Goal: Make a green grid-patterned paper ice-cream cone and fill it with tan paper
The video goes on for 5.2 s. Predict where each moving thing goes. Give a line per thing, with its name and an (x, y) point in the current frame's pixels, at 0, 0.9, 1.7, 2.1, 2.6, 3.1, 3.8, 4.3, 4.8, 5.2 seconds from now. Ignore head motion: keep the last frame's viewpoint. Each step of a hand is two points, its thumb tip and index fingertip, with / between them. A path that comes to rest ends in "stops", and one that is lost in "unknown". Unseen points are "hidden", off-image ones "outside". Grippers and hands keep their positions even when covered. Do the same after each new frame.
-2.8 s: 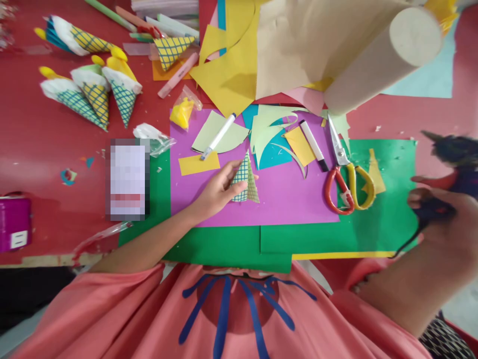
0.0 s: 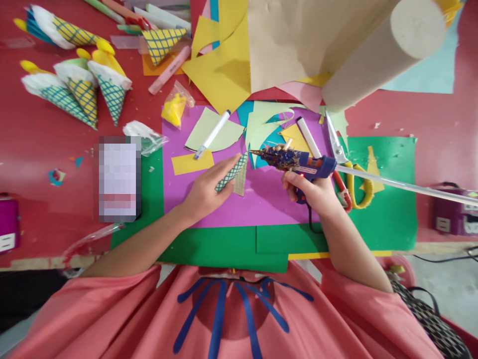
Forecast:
green grid-patterned paper cone: (235, 175) (233, 174) (230, 169) (226, 167) (222, 165) (219, 162) (214, 158) (211, 156) (231, 171) (232, 172)
blue hot glue gun: (299, 165) (293, 167) (288, 170) (284, 172) (282, 175) (280, 177) (277, 179) (275, 182) (294, 169) (291, 171)
left hand: (232, 180)/(242, 156) (234, 179)/(241, 153) (233, 177)/(234, 149) (230, 174)/(229, 146) (227, 170)/(224, 143) (225, 167)/(220, 138) (220, 163)/(213, 134) (218, 161)/(210, 131) (232, 178)/(234, 151) (233, 180)/(235, 152)
right hand: (284, 172)/(289, 184) (280, 175)/(288, 188) (275, 180)/(283, 187) (272, 181)/(279, 188) (270, 184)/(274, 188) (268, 186)/(270, 190) (266, 189)/(268, 192) (266, 191)/(271, 195) (281, 178)/(290, 191) (278, 179)/(289, 192)

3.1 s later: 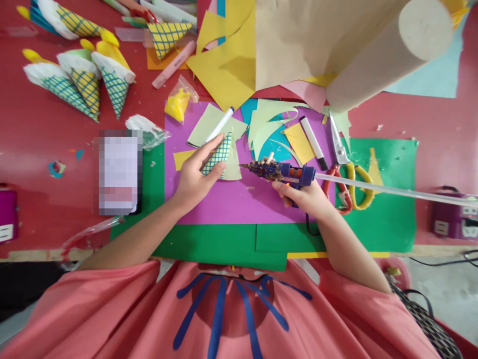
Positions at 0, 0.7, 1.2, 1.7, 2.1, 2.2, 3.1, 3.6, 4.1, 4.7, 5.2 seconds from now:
green grid-patterned paper cone: (222, 159) (217, 154) (214, 152) (234, 168) (234, 169) (234, 169) (237, 172) (237, 173) (233, 168) (231, 163) (237, 172)
blue hot glue gun: (283, 175) (280, 177) (279, 179) (298, 166) (296, 168) (296, 168) (325, 158) (370, 165) (407, 170) stops
left hand: (228, 163)/(223, 134) (223, 160)/(217, 130) (221, 158)/(214, 127) (235, 175)/(237, 148) (235, 177)/(239, 149) (235, 177)/(239, 149) (238, 180)/(244, 154) (239, 178)/(241, 152) (238, 172)/(235, 147) (239, 170)/(230, 160) (233, 168)/(233, 162)
right hand: (270, 184)/(272, 188) (268, 187)/(269, 190) (268, 189)/(272, 194) (284, 176)/(292, 189) (280, 177)/(290, 191) (280, 177)/(290, 191) (304, 162)/(298, 170) unknown

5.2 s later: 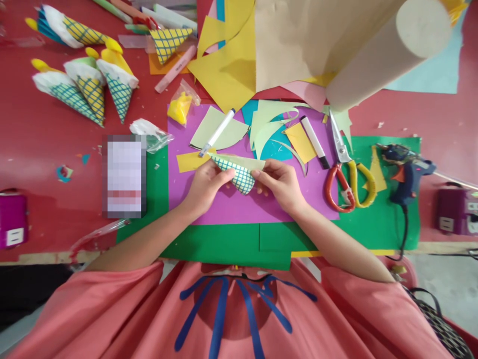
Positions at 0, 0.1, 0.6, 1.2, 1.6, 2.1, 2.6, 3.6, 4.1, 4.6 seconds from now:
green grid-patterned paper cone: (239, 173) (239, 170) (240, 166) (248, 171) (252, 185) (252, 200) (251, 201) (249, 203) (247, 201) (245, 205)
left hand: (235, 169)/(235, 163) (235, 166)/(235, 161) (236, 166)/(236, 152) (247, 185)/(249, 155) (234, 171)/(244, 172) (245, 181)/(244, 177) (248, 183)/(241, 185) (251, 183)/(240, 186) stops
right hand: (251, 171)/(256, 176) (254, 168)/(258, 171) (257, 165)/(257, 176) (266, 163)/(269, 175) (266, 166)/(270, 178) (258, 177)/(259, 185) (254, 181)/(256, 188) (252, 183)/(255, 189) (251, 185)/(254, 190) (244, 190)/(250, 193)

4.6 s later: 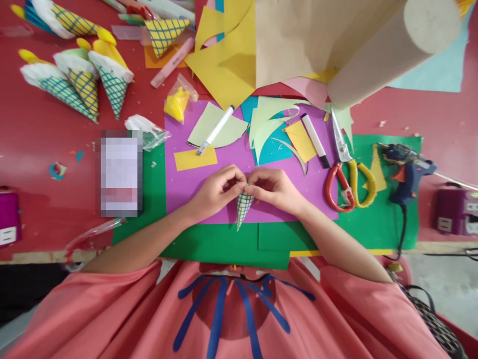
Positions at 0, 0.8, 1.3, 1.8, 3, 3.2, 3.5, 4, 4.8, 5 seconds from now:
green grid-patterned paper cone: (244, 204) (246, 169) (246, 172) (247, 183) (244, 184) (243, 183) (244, 184) (242, 183) (242, 185) (247, 193)
left hand: (247, 183)/(242, 188) (241, 180)/(246, 163) (241, 180)/(245, 165) (242, 184)/(249, 176) (237, 176)/(241, 164) (236, 173)/(240, 162) (235, 172)/(240, 160) (232, 168)/(241, 158) (231, 162)/(239, 161) (236, 170)/(246, 167)
right hand: (243, 190)/(249, 192) (258, 170)/(258, 172) (259, 169)/(264, 156) (255, 174)/(250, 168) (246, 192)/(240, 174) (246, 191)/(240, 170) (245, 192)/(233, 169) (245, 191)/(233, 170) (246, 190)/(236, 173) (246, 186)/(241, 178)

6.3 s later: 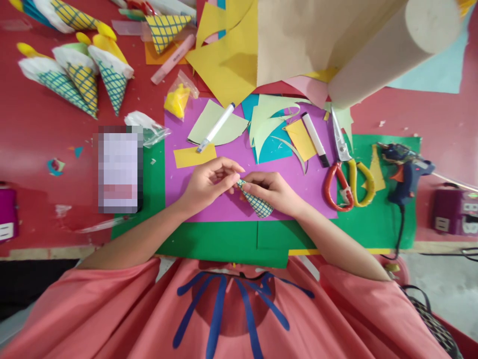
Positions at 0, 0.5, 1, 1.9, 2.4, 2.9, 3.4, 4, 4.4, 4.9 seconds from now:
green grid-patterned paper cone: (255, 200) (253, 194) (247, 172) (251, 168) (255, 164) (255, 162) (250, 163) (249, 156) (245, 163) (238, 180)
left hand: (241, 176)/(242, 173) (232, 170)/(235, 170) (235, 166)/(236, 162) (237, 174)/(232, 164) (236, 173)/(233, 166) (239, 178)/(236, 169) (239, 177)/(237, 163) (228, 164)/(232, 154) (239, 172)/(239, 150) (238, 178)/(243, 157)
right hand: (241, 186)/(237, 192) (244, 184)/(237, 183) (256, 170)/(253, 157) (251, 184)/(239, 189) (252, 173)/(250, 189) (251, 173)/(253, 174) (251, 173)/(250, 173) (259, 162)/(259, 164) (262, 176)/(251, 173) (255, 186)/(244, 186)

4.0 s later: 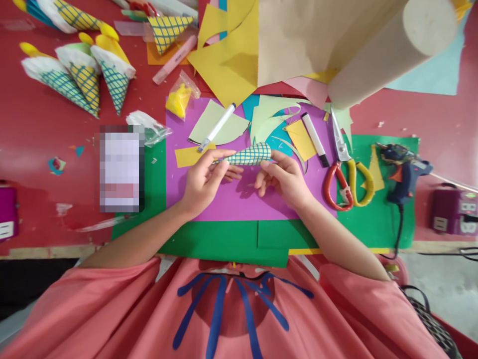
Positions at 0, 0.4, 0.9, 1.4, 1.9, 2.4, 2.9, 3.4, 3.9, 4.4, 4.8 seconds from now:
green grid-patterned paper cone: (249, 156) (246, 162) (239, 179) (256, 149) (255, 164) (255, 166) (254, 167) (252, 179) (254, 179) (256, 173) (257, 172)
left hand: (229, 163)/(233, 153) (240, 172)/(240, 150) (239, 177)/(244, 156) (235, 168)/(236, 153) (236, 169)/(229, 168) (225, 163)/(223, 174) (220, 160)/(224, 168) (240, 186)/(248, 182) (237, 183)/(252, 182) (231, 177)/(232, 171) (231, 177)/(232, 173)
right hand: (260, 162)/(260, 163) (263, 175)/(252, 172) (256, 185)/(245, 185) (272, 156)/(269, 160) (258, 169)/(256, 194) (257, 164)/(265, 199) (257, 160)/(271, 199) (253, 172)/(276, 208) (252, 171)/(275, 206) (259, 164)/(283, 204) (259, 163)/(282, 199)

